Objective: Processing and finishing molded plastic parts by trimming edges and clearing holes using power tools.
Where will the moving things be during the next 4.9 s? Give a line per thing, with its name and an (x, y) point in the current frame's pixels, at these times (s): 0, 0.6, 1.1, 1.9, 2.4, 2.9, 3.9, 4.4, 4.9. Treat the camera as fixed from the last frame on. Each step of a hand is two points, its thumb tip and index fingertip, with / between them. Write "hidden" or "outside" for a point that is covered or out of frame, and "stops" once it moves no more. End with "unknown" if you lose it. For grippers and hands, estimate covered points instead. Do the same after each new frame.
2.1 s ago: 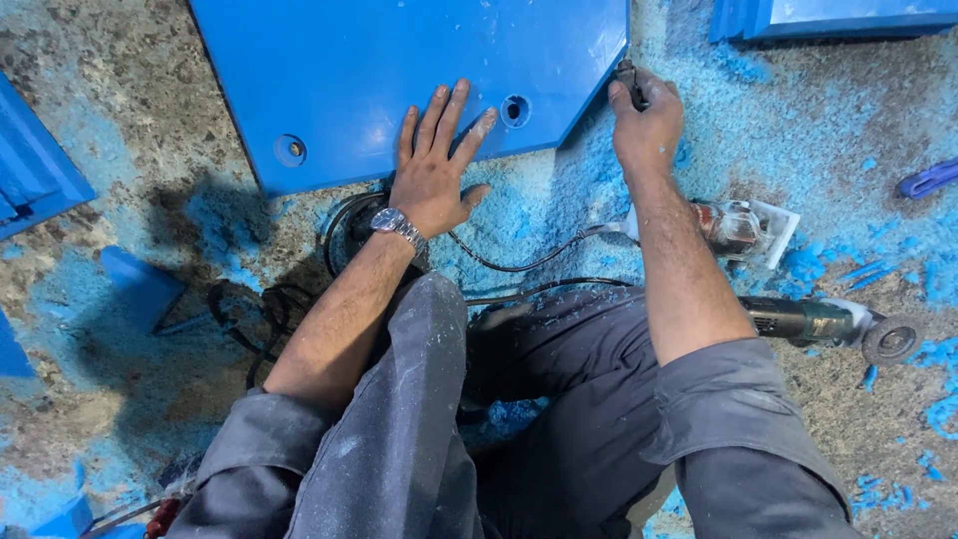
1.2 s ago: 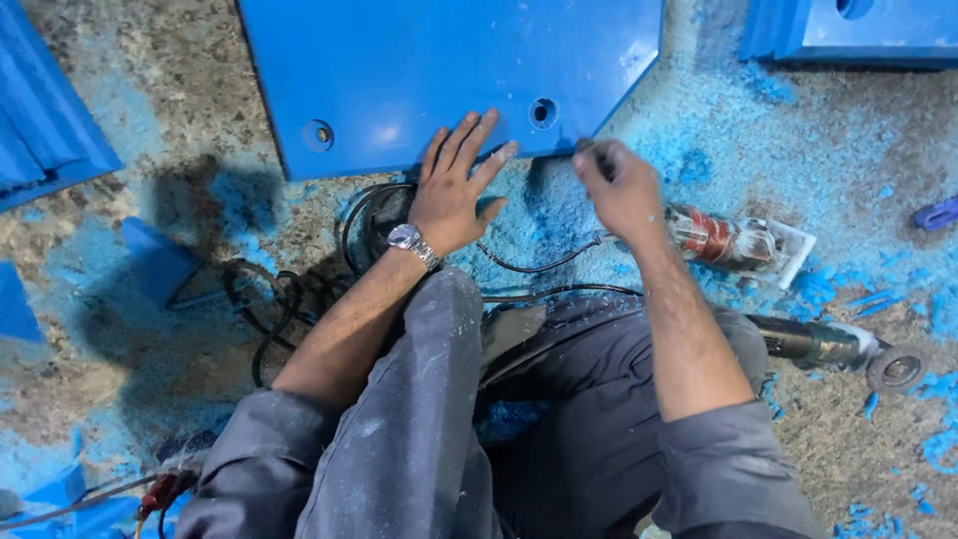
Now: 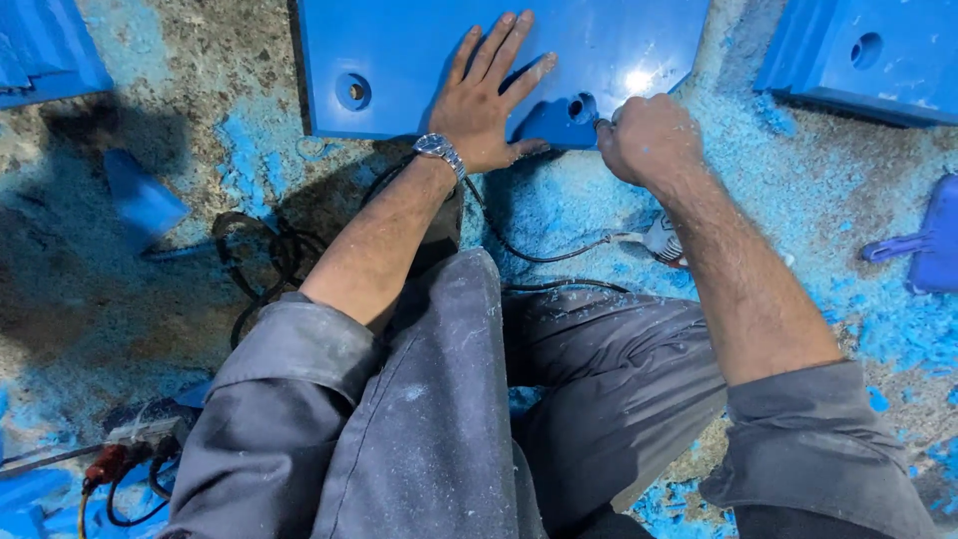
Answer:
dark-handled deburring tool: (614, 123) (598, 96) (669, 103) outside (685, 17) outside (383, 116) (329, 96) (350, 139)
left hand: (538, 146)/(557, 54) (553, 152)/(563, 54) (559, 160)/(581, 113) (526, 165)/(599, 104) (531, 172)/(602, 100) (530, 143)/(606, 102) (378, 174)/(274, 101) (379, 161)/(293, 118) (379, 157)/(289, 114)
right hand: (601, 131)/(624, 139) (595, 92)/(627, 82) (655, 109)/(674, 104) (712, 9)/outside (691, 25)/(716, 10) outside (376, 130)/(372, 106) (336, 101)/(330, 86) (354, 148)/(368, 140)

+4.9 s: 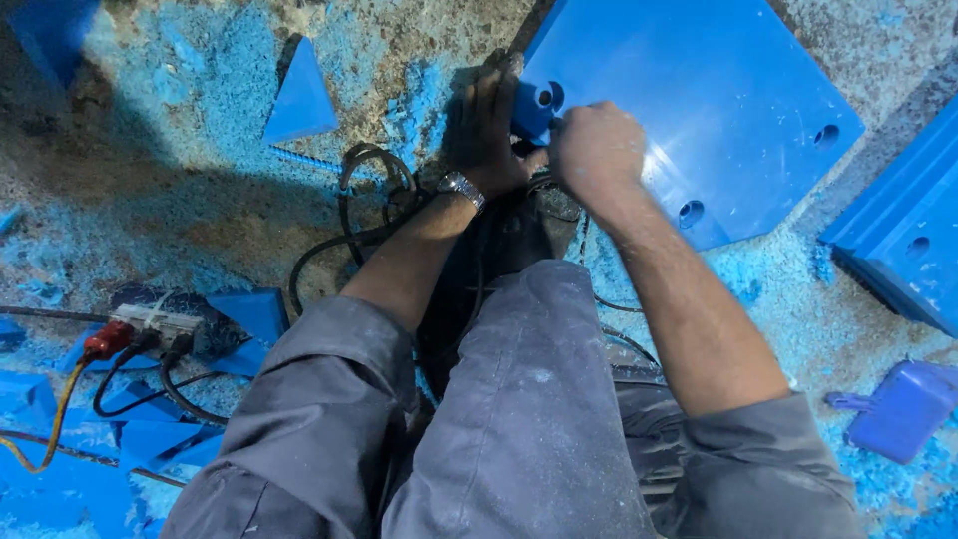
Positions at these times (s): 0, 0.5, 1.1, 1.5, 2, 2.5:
dark-handled deburring tool: (557, 124) (540, 75) (560, 82) (575, 88) (582, 92) (527, 70)
left hand: (545, 152)/(505, 75) (553, 155)/(500, 74) (556, 160)/(504, 75) (557, 160)/(505, 74) (551, 132)/(499, 68) (559, 134)/(504, 65)
right hand: (558, 134)/(569, 133) (549, 67)/(569, 40) (551, 91)/(556, 81) (577, 88)/(603, 90) (579, 101)/(579, 77) (553, 70)/(546, 58)

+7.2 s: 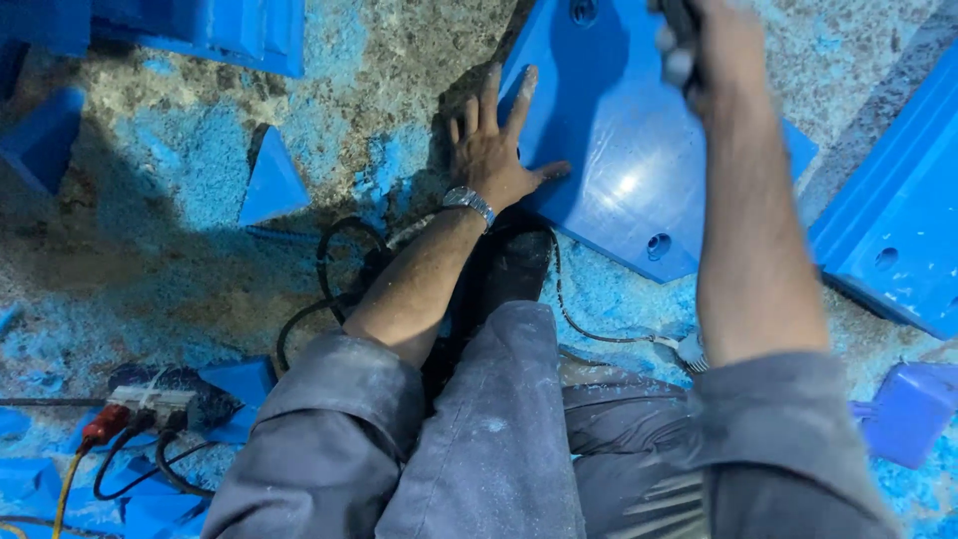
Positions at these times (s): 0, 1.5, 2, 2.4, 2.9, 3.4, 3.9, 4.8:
blue plastic plate with four holes: (651, 127) (651, 127) (651, 127) (651, 127) (717, 149) (786, 254) (772, 386) (836, 397)
dark-handled deburring tool: hidden hidden hidden hidden (661, 301) (677, 308) (734, 302) (788, 311)
left hand: (566, 173)/(532, 74) (545, 139)/(502, 63) (542, 141)/(496, 64) (545, 142)/(502, 64) (522, 209)/(514, 165) (522, 236)/(523, 182) (587, 254)/(581, 209) (681, 266)/(688, 221)

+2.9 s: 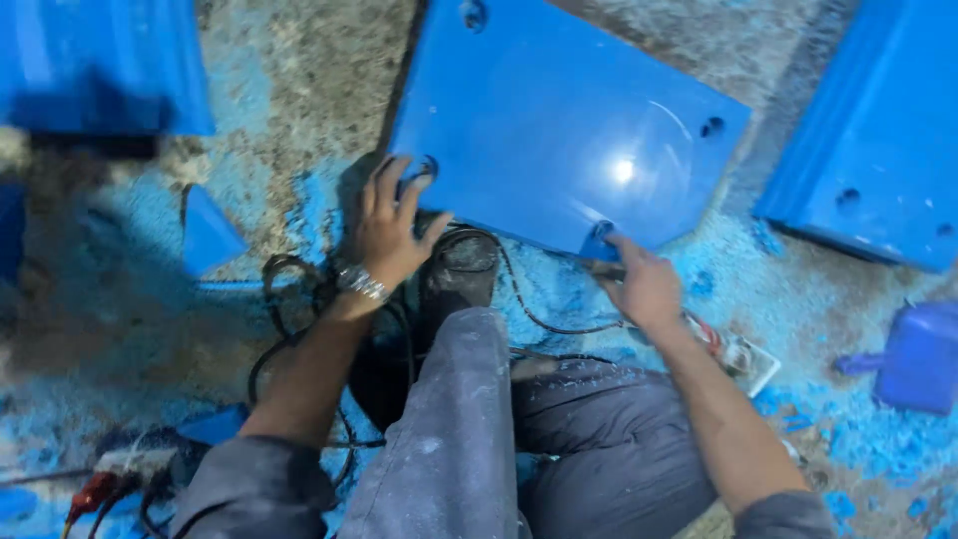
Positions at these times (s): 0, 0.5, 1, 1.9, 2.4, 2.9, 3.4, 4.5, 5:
blue plastic plate with four holes: (561, 123) (636, 205) (650, 331) (700, 331) (714, 323) (713, 256) (703, 288) (683, 426) (777, 494)
dark-handled deburring tool: (606, 269) (616, 273) (664, 256) (706, 253) (763, 331) (649, 463) hidden hidden hidden
corded angle grinder: hidden (783, 492) (783, 492) (783, 492) (783, 492) (783, 492) (741, 432) (895, 430) (846, 350)
left hand: (446, 213)/(426, 174) (442, 239)/(429, 189) (493, 243)/(475, 203) (585, 235)/(575, 192) (617, 251)/(638, 203) (617, 204)/(631, 177) (623, 222)/(637, 181) (647, 285)/(665, 236) (651, 335)/(679, 268)
right hand: (589, 275)/(609, 237) (613, 288)/(629, 254) (634, 288)/(639, 256) (685, 264)/(728, 241) (747, 327)/(746, 320) (651, 453)/(657, 464) (713, 362)/(705, 408) (859, 340)/(837, 272) (804, 256)/(773, 216)

